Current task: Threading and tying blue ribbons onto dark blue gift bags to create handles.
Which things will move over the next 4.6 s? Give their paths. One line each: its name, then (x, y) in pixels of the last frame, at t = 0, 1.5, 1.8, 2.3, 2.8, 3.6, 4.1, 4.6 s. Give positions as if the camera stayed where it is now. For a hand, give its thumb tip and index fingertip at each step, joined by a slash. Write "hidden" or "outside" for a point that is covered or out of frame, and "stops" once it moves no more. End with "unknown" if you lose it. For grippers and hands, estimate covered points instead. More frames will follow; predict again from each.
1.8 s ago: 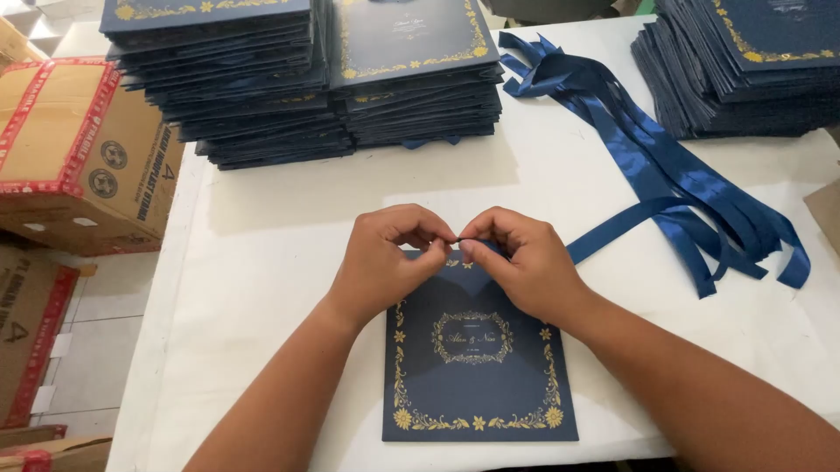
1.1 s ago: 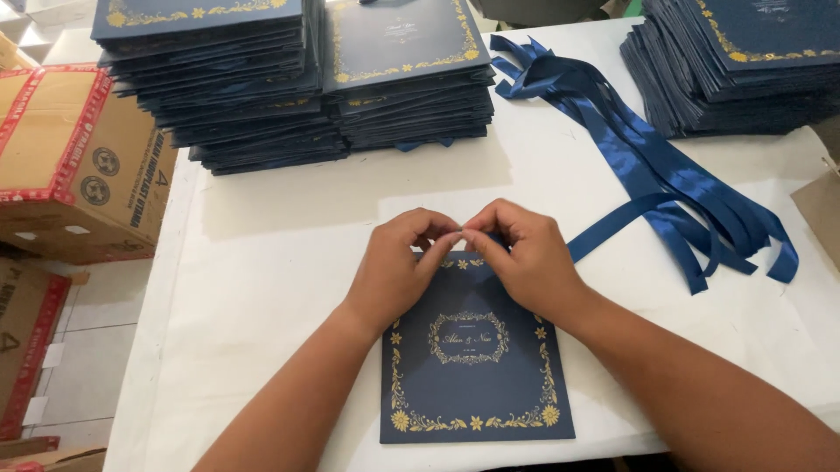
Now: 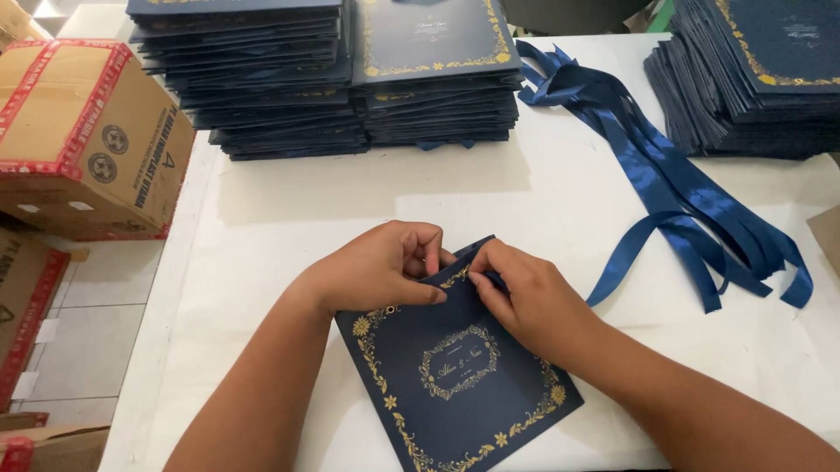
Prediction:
dark blue gift bag with gold floral border: (459, 361) (467, 377) (469, 384) (464, 400) (465, 382) (464, 364) (466, 361) (473, 358)
blue satin ribbon: (622, 260) (609, 251) (607, 250) (607, 250) (604, 250) (610, 243) (613, 243) (599, 248)
left hand: (444, 298)/(436, 279) (450, 283)/(483, 220) (457, 290)/(491, 216) (462, 299)/(500, 222) (451, 270)/(480, 222) (466, 270)/(473, 265) (467, 261)/(470, 261) (433, 250)/(467, 218)
right hand: (474, 276)/(477, 280) (466, 286)/(478, 288) (467, 294)/(476, 289) (462, 312)/(477, 304) (459, 291)/(471, 286) (474, 262)/(483, 261) (475, 257)/(472, 249) (480, 262)/(484, 265)

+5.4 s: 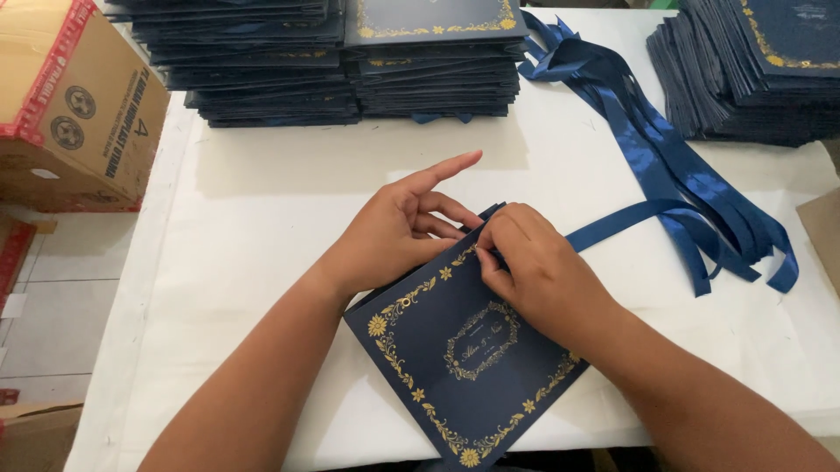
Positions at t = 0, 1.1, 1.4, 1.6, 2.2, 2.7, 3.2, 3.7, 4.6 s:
dark blue gift bag with gold floral border: (475, 338) (476, 345) (475, 346) (465, 344) (476, 347) (476, 340) (603, 347) stops
blue satin ribbon: (598, 231) (595, 235) (581, 238) (493, 257) (479, 189) (424, 200) (476, 230) (465, 218) (527, 220)
left hand: (459, 250)/(475, 155) (462, 250)/(482, 181) (413, 197)/(413, 127) (357, 167)/(363, 137) (482, 239)/(470, 236) (398, 143)/(385, 109) (465, 184)/(459, 182) (476, 197)/(482, 189) (478, 205)/(472, 152)
right hand: (478, 247)/(482, 251) (480, 254)/(486, 253) (463, 275)/(474, 238) (465, 268)/(465, 230) (482, 225)/(468, 203) (453, 270)/(470, 225) (507, 222)/(527, 160) (493, 208)/(485, 177) (510, 203)/(505, 194)

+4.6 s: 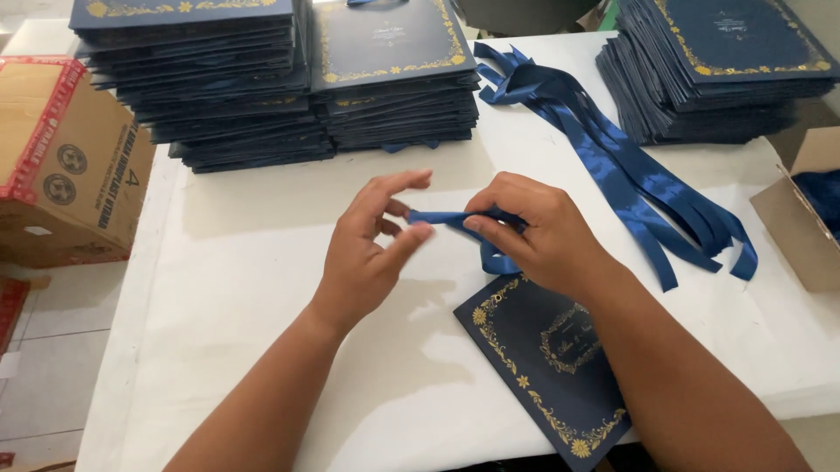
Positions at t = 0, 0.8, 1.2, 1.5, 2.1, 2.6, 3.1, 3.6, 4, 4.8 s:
blue satin ribbon: (483, 231) (453, 256) (466, 265) (463, 264) (457, 260) (467, 262) (603, 254) (597, 254) stops
left hand: (433, 221)/(427, 174) (439, 243)/(442, 234) (437, 231)/(441, 226) (438, 231)/(439, 224) (439, 235)/(425, 205) (449, 241)/(429, 202) (506, 322)/(493, 291) (508, 317)/(506, 292) (508, 319)/(508, 291) (493, 308)/(505, 291)
right hand: (466, 217)/(462, 209) (435, 240)/(435, 227) (449, 226)/(450, 230) (446, 230)/(445, 231) (446, 234)/(447, 236) (467, 213)/(465, 213) (718, 234)/(736, 252) (525, 314)/(529, 311) (520, 308)/(526, 308) (518, 307)/(526, 308)

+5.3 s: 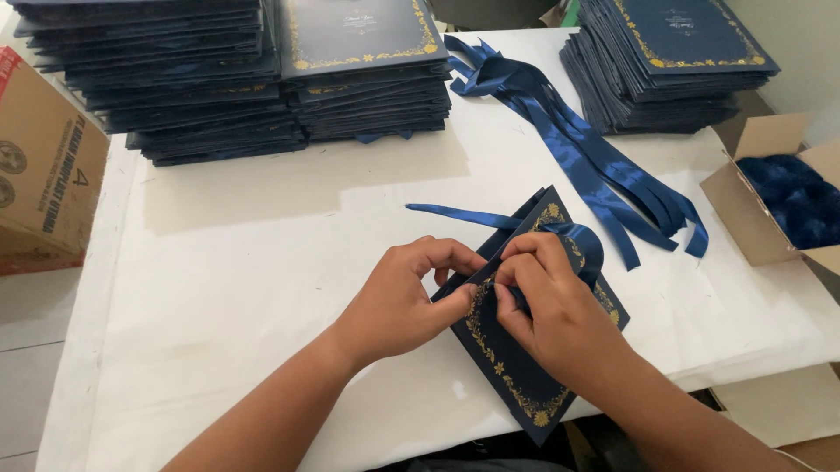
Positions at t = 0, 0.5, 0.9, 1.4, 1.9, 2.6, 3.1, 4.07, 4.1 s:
dark blue gift bag with gold floral border: (537, 315) (536, 317) (532, 318) (525, 322) (513, 331) (462, 353) (428, 365) (418, 353) (418, 353)
blue satin ribbon: (570, 235) (572, 235) (569, 236) (562, 252) (460, 236) (418, 324) (393, 328) (397, 309) (397, 304)
left hand: (466, 293)/(484, 274) (471, 290)/(486, 274) (466, 286)/(485, 275) (466, 301)/(481, 293) (360, 193)/(365, 170) (368, 286)/(343, 289) (366, 244)/(357, 247) (352, 248)/(342, 249) (352, 246)/(342, 247)
right hand: (500, 290)/(504, 287) (501, 289)/(506, 291) (498, 290)/(502, 291) (484, 312)/(494, 311) (443, 347)/(454, 277) (456, 284)/(461, 224) (402, 249)/(434, 240) (409, 223)/(423, 226) (409, 219)/(423, 222)

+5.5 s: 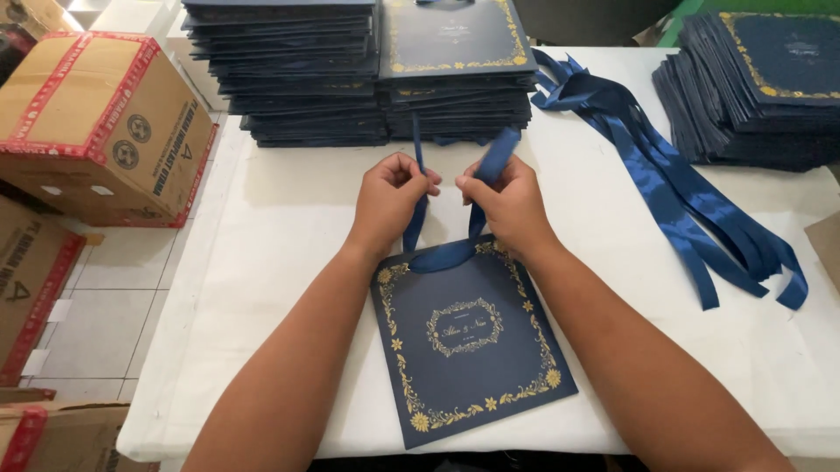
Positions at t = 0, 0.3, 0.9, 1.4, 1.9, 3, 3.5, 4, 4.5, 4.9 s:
dark blue gift bag with gold floral border: (467, 333) (469, 327) (468, 328) (461, 324) (456, 325) (459, 324) (459, 324) (459, 323) (461, 323) (467, 297)
blue satin ribbon: (442, 257) (448, 250) (448, 251) (434, 249) (428, 248) (432, 246) (432, 246) (431, 244) (438, 225) (436, 203)
left hand: (429, 179)/(428, 183) (418, 162)/(419, 133) (374, 149)/(398, 152) (414, 152)/(423, 151) (430, 175)/(436, 173) (440, 170)/(434, 167) (447, 175)/(445, 162) (450, 215)/(451, 188) (420, 155)/(418, 165) (420, 157)/(411, 146)
right hand: (459, 176)/(472, 182) (474, 152)/(467, 170) (471, 203)/(489, 203) (461, 163)/(440, 168) (438, 176)/(440, 179) (443, 176)/(444, 174) (436, 188)/(436, 183) (440, 217)/(443, 212) (431, 205)/(452, 173) (436, 193)/(444, 196)

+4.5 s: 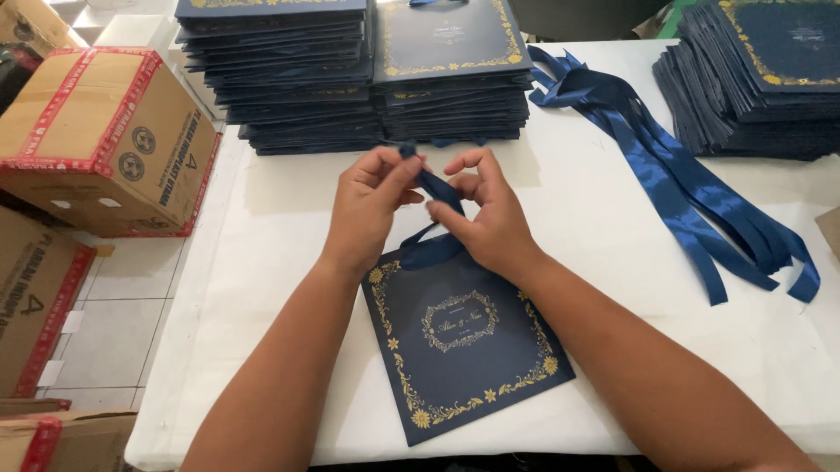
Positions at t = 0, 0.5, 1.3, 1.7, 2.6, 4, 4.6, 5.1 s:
dark blue gift bag with gold floral border: (462, 326) (467, 301) (464, 297) (447, 305) (454, 303) (464, 300) (467, 304) (464, 314)
blue satin ribbon: (436, 228) (433, 207) (437, 201) (418, 215) (434, 210) (448, 211) stops
left hand: (415, 159)/(414, 168) (415, 161)/(405, 150) (414, 208)/(412, 144) (418, 211)/(397, 132) (431, 203)/(433, 141) (448, 195)/(448, 182) (427, 174)/(435, 180) (455, 208)/(447, 151)
right hand: (428, 208)/(448, 176) (433, 197)/(441, 199) (424, 190)/(434, 206) (435, 205)/(436, 208) (455, 204)/(439, 210) (460, 188)/(454, 185) (454, 187)/(453, 188) (447, 187)/(447, 184)

